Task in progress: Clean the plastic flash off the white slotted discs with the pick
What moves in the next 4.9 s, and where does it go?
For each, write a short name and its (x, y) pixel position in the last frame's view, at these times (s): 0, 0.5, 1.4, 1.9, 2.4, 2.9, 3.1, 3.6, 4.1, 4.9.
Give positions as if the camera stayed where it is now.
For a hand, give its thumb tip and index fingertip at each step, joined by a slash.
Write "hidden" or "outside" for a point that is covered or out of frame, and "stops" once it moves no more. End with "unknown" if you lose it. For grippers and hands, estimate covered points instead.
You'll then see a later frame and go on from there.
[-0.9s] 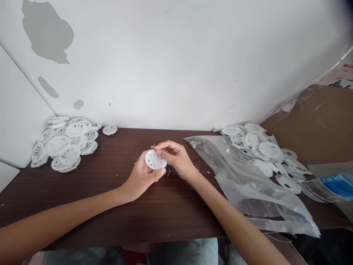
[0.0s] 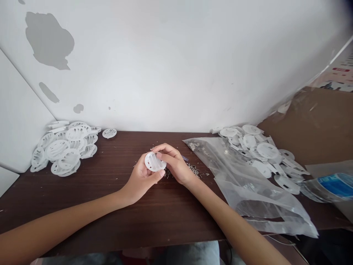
white slotted plastic disc: (154, 162) (155, 159) (159, 152) (156, 152) (155, 150) (143, 141) (139, 139) (137, 139) (140, 142) (141, 143)
blue-handled metal pick: hidden (195, 151) (195, 151) (195, 151) (195, 151) (195, 151) (179, 148) (186, 138) (173, 145) (163, 150)
left hand: (165, 170)/(159, 156) (163, 172)/(160, 153) (162, 148)/(161, 152) (159, 150)/(157, 153) (155, 144)/(160, 151) (145, 141)/(141, 136) (142, 139)/(136, 133) (140, 140)/(135, 134) (143, 144)/(137, 137) (144, 144)/(137, 139)
right hand: (157, 154)/(155, 152) (160, 151)/(159, 151) (159, 153)/(159, 151) (158, 153)/(159, 152) (162, 149)/(163, 148) (167, 146)/(166, 143) (171, 148)/(171, 149) (177, 140)/(171, 138) (168, 144)/(168, 142) (160, 159)/(154, 150)

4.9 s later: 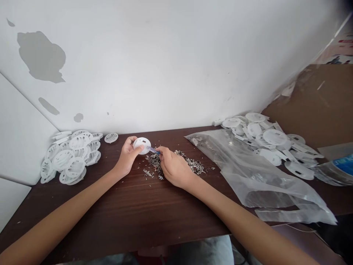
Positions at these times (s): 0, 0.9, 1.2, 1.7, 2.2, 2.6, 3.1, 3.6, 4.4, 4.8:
white slotted plastic disc: (142, 145) (145, 148) (147, 150) (148, 151) (149, 153) (153, 155) (152, 155) (151, 151) (137, 141) (138, 142)
blue-handled metal pick: (159, 152) (159, 155) (158, 156) (158, 157) (162, 157) (164, 156) (163, 157) (167, 154) (127, 180) (119, 183)
left hand: (145, 146)/(138, 141) (146, 146)/(140, 142) (150, 152)/(146, 140) (151, 156)/(149, 145) (151, 158)/(151, 146) (155, 164)/(157, 149) (154, 166)/(156, 149) (152, 152)/(150, 144) (134, 139)/(136, 136) (135, 139)/(137, 137)
right hand: (163, 159)/(156, 150) (158, 157)/(157, 159) (158, 159)/(158, 157) (160, 160)/(159, 158) (161, 160)/(161, 160) (163, 159)/(163, 161) (163, 160)/(163, 161) (161, 153)/(162, 152) (130, 178)/(125, 171) (116, 183)/(123, 182)

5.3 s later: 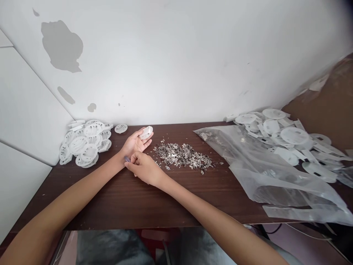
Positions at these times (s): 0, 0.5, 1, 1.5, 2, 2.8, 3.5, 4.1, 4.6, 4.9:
blue-handled metal pick: (132, 165) (133, 169) (128, 165) (127, 174) hidden hidden (148, 164) (144, 153) (155, 148) (151, 151)
left hand: (145, 130)/(147, 127) (146, 130)/(148, 127) (146, 131)/(147, 128) (142, 130)/(144, 128) (141, 131)/(144, 126) (143, 131)/(146, 127) (142, 132)/(142, 125) (142, 132)/(144, 127) (137, 130)/(143, 125) (134, 129)/(143, 125)
right hand: (126, 164)/(133, 166) (126, 166)/(133, 168) (127, 168)/(129, 169) (128, 175)/(127, 158) (132, 179)/(125, 161) (134, 179)/(125, 160) (134, 156)/(128, 152) (150, 141)/(150, 147) (158, 152)/(155, 150) (156, 154)/(151, 152)

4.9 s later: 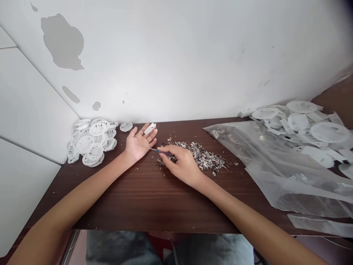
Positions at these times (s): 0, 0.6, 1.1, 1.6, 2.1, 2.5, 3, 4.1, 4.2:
blue-handled metal pick: (157, 151) (158, 150) (156, 151) (156, 151) (157, 155) (157, 153) (157, 154) (150, 163) (150, 163)
left hand: (139, 127)/(148, 122) (144, 127)/(155, 123) (146, 127)/(155, 123) (146, 127)/(156, 124) (142, 127)/(150, 123) stops
right hand: (162, 153)/(157, 152) (161, 154)/(155, 150) (160, 156)/(153, 152) (160, 156)/(154, 152) (162, 157)/(158, 155) (161, 156)/(156, 154) (162, 155)/(156, 154) (154, 165)/(148, 162) (154, 165)/(148, 163)

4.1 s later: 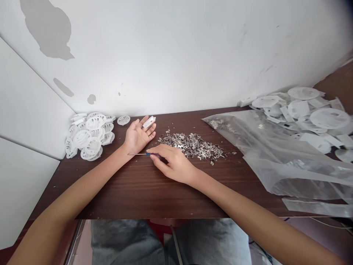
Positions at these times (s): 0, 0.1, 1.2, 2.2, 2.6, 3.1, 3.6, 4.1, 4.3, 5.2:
blue-handled metal pick: (148, 155) (148, 155) (141, 162) (149, 151) (151, 149) (150, 149) (151, 149) (150, 152) (150, 151) (186, 114)
left hand: (140, 120)/(148, 116) (140, 120)/(148, 116) (140, 119)/(148, 116) (141, 120)/(148, 115) (141, 120)/(149, 115) (142, 120)/(149, 116) (142, 119)/(148, 118) (141, 119)/(148, 117) (141, 120)/(149, 117) (155, 126)/(153, 117)
right hand: (153, 157)/(146, 154) (152, 157)/(146, 155) (146, 165)/(137, 163) (153, 153)/(148, 151) (155, 149)/(150, 148) (155, 149)/(149, 148) (155, 149)/(150, 148) (155, 151)/(149, 152) (154, 151)/(149, 151) (186, 117)/(182, 116)

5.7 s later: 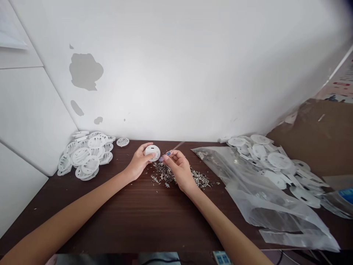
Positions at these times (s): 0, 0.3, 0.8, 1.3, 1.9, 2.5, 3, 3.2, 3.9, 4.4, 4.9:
white slotted plastic disc: (152, 153) (154, 154) (154, 156) (149, 151) (147, 150) (153, 152) (166, 162) (160, 162) (166, 171) stops
blue-handled metal pick: (169, 153) (169, 158) (167, 161) (178, 156) (165, 178) (175, 158) (180, 156) (181, 156) (180, 159) (176, 162) (174, 163)
left hand: (157, 153)/(153, 145) (159, 157)/(156, 148) (160, 159)/(158, 149) (154, 150)/(150, 144) (151, 147)/(147, 142) (157, 156)/(155, 149) (163, 155)/(168, 158) (158, 155)/(166, 159) (162, 162)/(170, 165) stops
right hand: (165, 156)/(168, 155) (164, 159)/(165, 156) (163, 160)/(164, 159) (173, 158)/(172, 158) (158, 183)/(158, 181) (167, 156)/(166, 159) (172, 152)/(171, 156) (173, 151)/(172, 156) (169, 158)/(167, 158) (164, 163)/(163, 163) (163, 165)/(163, 164)

